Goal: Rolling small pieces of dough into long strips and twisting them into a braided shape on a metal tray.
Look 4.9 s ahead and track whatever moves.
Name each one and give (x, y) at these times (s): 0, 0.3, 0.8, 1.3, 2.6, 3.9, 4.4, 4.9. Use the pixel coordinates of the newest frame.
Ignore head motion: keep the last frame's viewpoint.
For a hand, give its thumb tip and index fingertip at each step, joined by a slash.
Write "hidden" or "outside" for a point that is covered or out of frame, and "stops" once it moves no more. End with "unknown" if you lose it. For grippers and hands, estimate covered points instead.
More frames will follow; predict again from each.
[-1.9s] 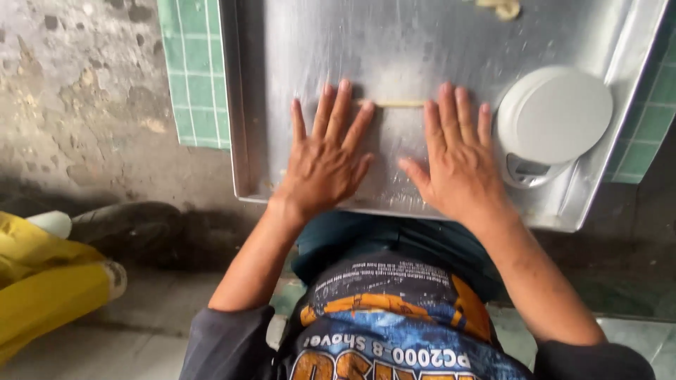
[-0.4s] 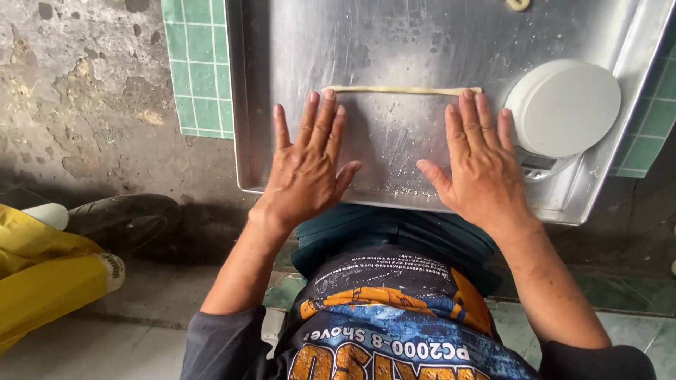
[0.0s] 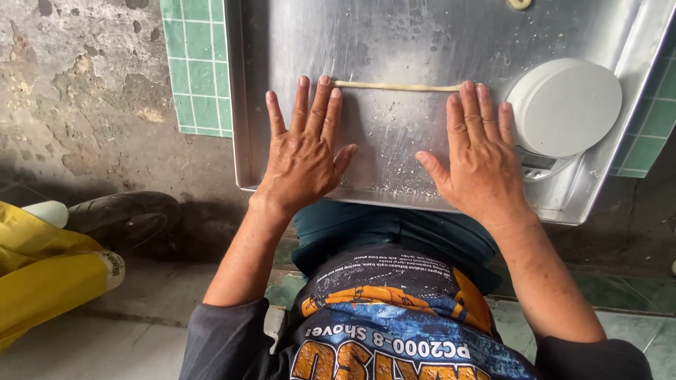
small piece of pale dough: (402, 87) (400, 75) (400, 87) (400, 88) (403, 66) (381, 90) (406, 70) (408, 60)
left hand: (357, 146)/(338, 90) (354, 123)/(334, 66) (348, 141)/(332, 83) (343, 142)/(326, 84) (363, 129)/(347, 67) (349, 100)/(381, 78) (393, 82)/(386, 78) (395, 60)/(384, 57)
right hand: (417, 158)/(453, 96) (418, 136)/(457, 70) (421, 156)/(456, 91) (423, 155)/(459, 90) (419, 138)/(452, 71) (400, 145)/(410, 120) (399, 91)/(419, 86) (417, 73)/(431, 77)

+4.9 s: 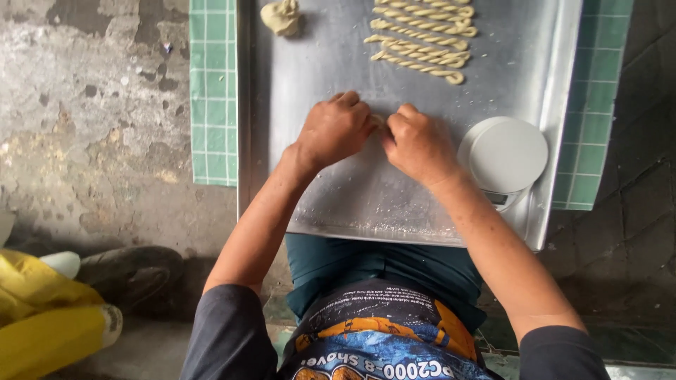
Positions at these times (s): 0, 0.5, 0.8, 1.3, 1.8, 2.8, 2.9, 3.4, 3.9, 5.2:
small piece of pale dough: (378, 122) (388, 121) (388, 121) (388, 122) (387, 117) (393, 109) (393, 111) (390, 118) (399, 124) (400, 119)
left hand: (369, 123)/(360, 121) (379, 128)/(376, 120) (378, 126)/(378, 124) (381, 131)/(373, 128) (379, 124)/(377, 122) (396, 115)/(396, 99) (396, 116)/(395, 104) (401, 125)/(402, 112) (405, 134)/(408, 114) (396, 125)/(401, 113)
right hand: (386, 132)/(397, 135) (391, 121)/(392, 122) (388, 125)/(392, 119) (393, 123)/(392, 127) (393, 122)/(393, 109) (402, 101)/(392, 109) (399, 103)/(393, 110) (397, 113)/(398, 112) (406, 114)/(403, 116) (411, 115)/(404, 112)

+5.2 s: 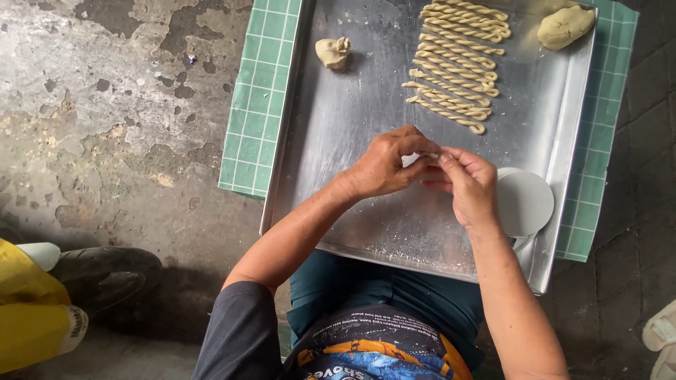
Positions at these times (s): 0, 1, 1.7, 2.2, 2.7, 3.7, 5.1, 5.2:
small piece of pale dough: (432, 155) (432, 159) (446, 160) (443, 164) (434, 169) (439, 167) hidden hidden
left hand: (430, 160)/(437, 150) (433, 170)/(440, 155) (438, 172)/(443, 155) (434, 171)/(442, 157) (440, 176)/(440, 156) (435, 174)/(442, 161) (432, 150)/(465, 84) (428, 147)/(464, 84)
right hand: (441, 153)/(434, 150) (440, 157)/(437, 155) (433, 159)/(432, 150) (434, 163)/(444, 156) (443, 160)/(439, 160) (435, 165)/(434, 164) (470, 263)/(492, 162) (517, 244)/(563, 128)

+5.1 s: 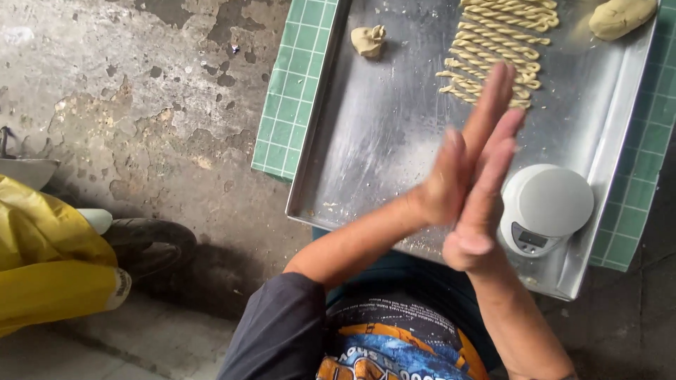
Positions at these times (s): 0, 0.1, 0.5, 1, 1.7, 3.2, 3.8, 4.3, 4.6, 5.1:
left hand: (454, 138)/(494, 74) (450, 136)/(493, 74) (449, 171)/(501, 104) (435, 240)/(519, 153) (449, 222)/(506, 136) (469, 310)/(526, 190) (464, 231)/(485, 116) (454, 240)/(479, 102) (458, 330)/(543, 194) (456, 225)/(485, 102)
right hand: (485, 250)/(512, 148) (535, 234)/(592, 117) (504, 220)/(544, 128) (539, 232)/(601, 115) (522, 280)/(578, 141) (573, 272)/(610, 131) (556, 316)/(563, 176) (586, 271)/(618, 121) (599, 297)/(638, 139) (590, 308)/(624, 154)

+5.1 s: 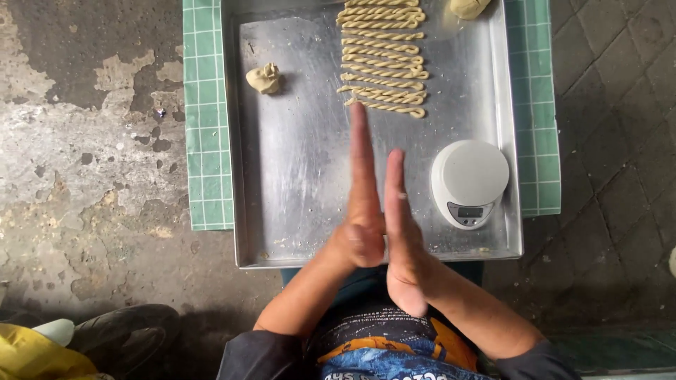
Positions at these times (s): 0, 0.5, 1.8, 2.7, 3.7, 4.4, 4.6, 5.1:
small piece of pale dough: hidden (408, 229) (415, 222) hidden (345, 175) (350, 157) (350, 159) (351, 165)
left hand: (351, 240)/(353, 116) (366, 315)/(386, 161) (395, 244)/(406, 147) (378, 169)/(389, 161) (381, 215)/(361, 174) (380, 188)/(381, 170) (364, 189)/(358, 161) (389, 192)/(374, 146)
right hand: (479, 282)/(461, 137) (451, 273)/(448, 144) (467, 217)/(459, 111) (467, 196)/(424, 135) (390, 204)/(392, 179) (405, 190)/(415, 201) (409, 193)/(404, 193) (390, 202)/(401, 195)

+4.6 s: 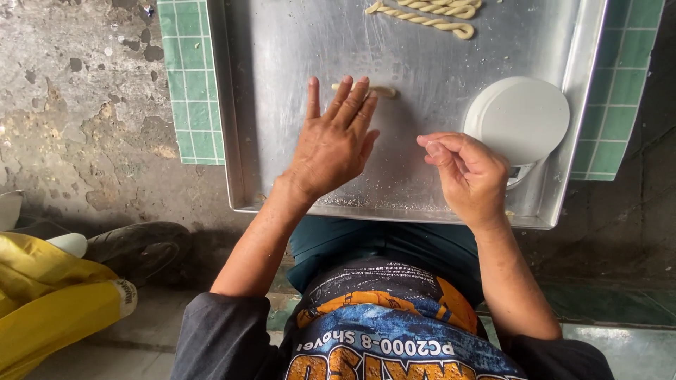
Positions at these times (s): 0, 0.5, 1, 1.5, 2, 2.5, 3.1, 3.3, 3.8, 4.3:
small piece of pale dough: (365, 90) (365, 97) (358, 128) (368, 94) (366, 91) (370, 135) (370, 123) (371, 118) stops
left hand: (378, 130)/(374, 94) (408, 135)/(398, 74) (394, 202)/(378, 140) (406, 106)/(398, 45) (344, 94)/(339, 92) (367, 188)/(370, 155) (379, 185)/(372, 137) (379, 174)/(372, 127) (378, 146)/(367, 98) (373, 163)/(368, 113)
right hand: (435, 144)/(427, 142) (408, 150)/(423, 142) (409, 152)/(423, 136) (417, 146)/(424, 140) (392, 98)/(391, 96) (385, 181)/(377, 158) (381, 177)/(376, 137) (384, 170)/(373, 128) (379, 145)/(377, 100) (375, 161)/(378, 111)

